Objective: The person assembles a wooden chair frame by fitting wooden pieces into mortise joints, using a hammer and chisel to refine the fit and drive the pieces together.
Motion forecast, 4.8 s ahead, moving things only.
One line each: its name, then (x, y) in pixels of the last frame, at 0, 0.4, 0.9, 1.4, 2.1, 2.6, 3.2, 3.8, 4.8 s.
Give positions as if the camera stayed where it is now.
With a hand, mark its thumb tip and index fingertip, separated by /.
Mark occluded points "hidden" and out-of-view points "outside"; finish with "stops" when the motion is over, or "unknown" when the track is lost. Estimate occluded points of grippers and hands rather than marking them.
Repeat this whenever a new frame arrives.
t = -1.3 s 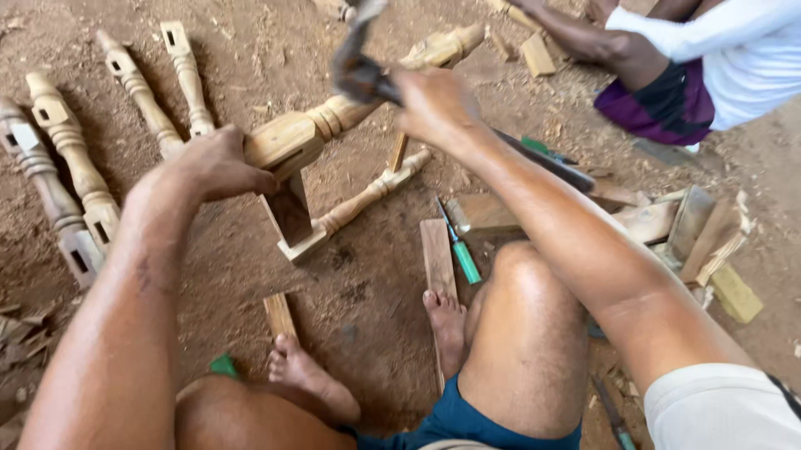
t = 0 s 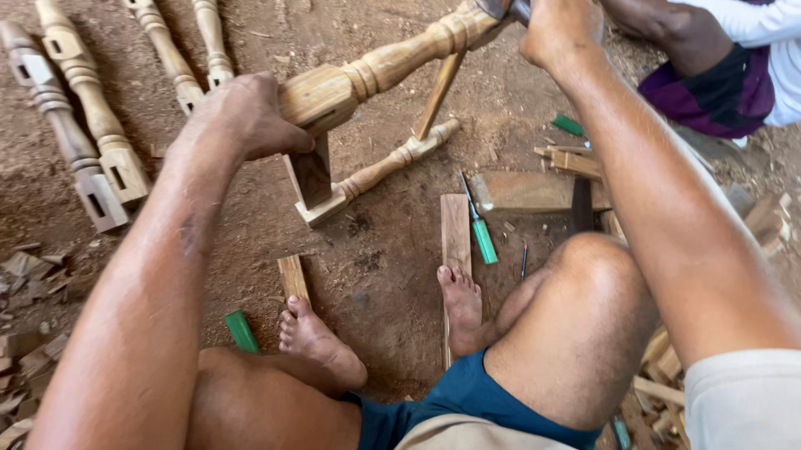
wooden chair frame with two turned legs and two rails: (376, 119) (388, 113) (391, 101) (395, 103) (392, 102) (385, 90) (387, 106) (412, 121) (465, 223)
adze-style hammer with long dark handle: (513, 10) (552, 62) (481, 79) (493, 82) (577, 50) (594, 43) (495, 67) (533, 240) (525, 304)
left hand: (303, 150)/(282, 128) (323, 148)/(298, 127) (317, 141)/(295, 121) (324, 141)/(294, 103) (306, 141)/(278, 111) (308, 137)/(278, 126) (311, 145)/(290, 113) (338, 193)/(318, 166) (416, 308)/(396, 273)
right hand: (532, 55)/(545, 26) (509, 53)/(506, 28) (430, 76)/(409, 53) (425, 59)/(406, 36) (512, 22)/outside (533, 12)/outside (432, 70)/(406, 40) (528, 238)/(534, 230) (480, 251)/(458, 252)

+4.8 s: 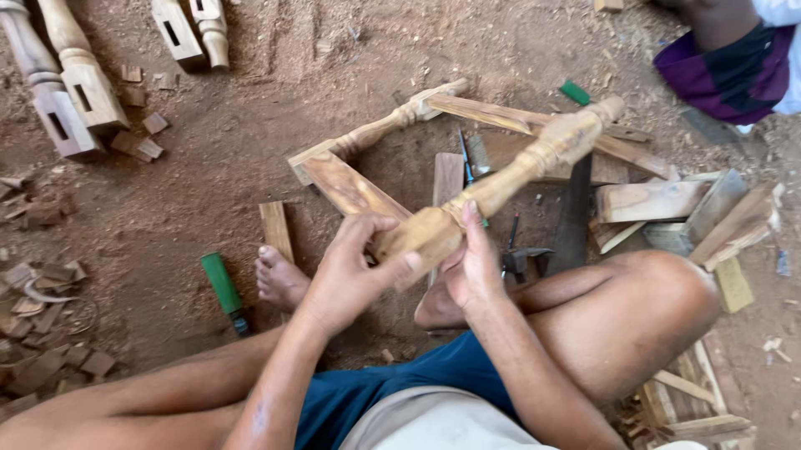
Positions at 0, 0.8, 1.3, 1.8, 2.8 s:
wooden chair frame with two turned legs and two rails: (463, 179) (434, 158) (395, 87) (333, 142) (361, 105)
left hand: (408, 264)/(389, 228) (345, 204)/(349, 191) (368, 201)/(348, 164) (336, 216)/(333, 208) (354, 159)/(346, 144)
right hand: (476, 209)/(453, 210) (463, 241)/(464, 230) (464, 152)/(470, 142) (439, 157)/(444, 138) (497, 117)/(492, 108)

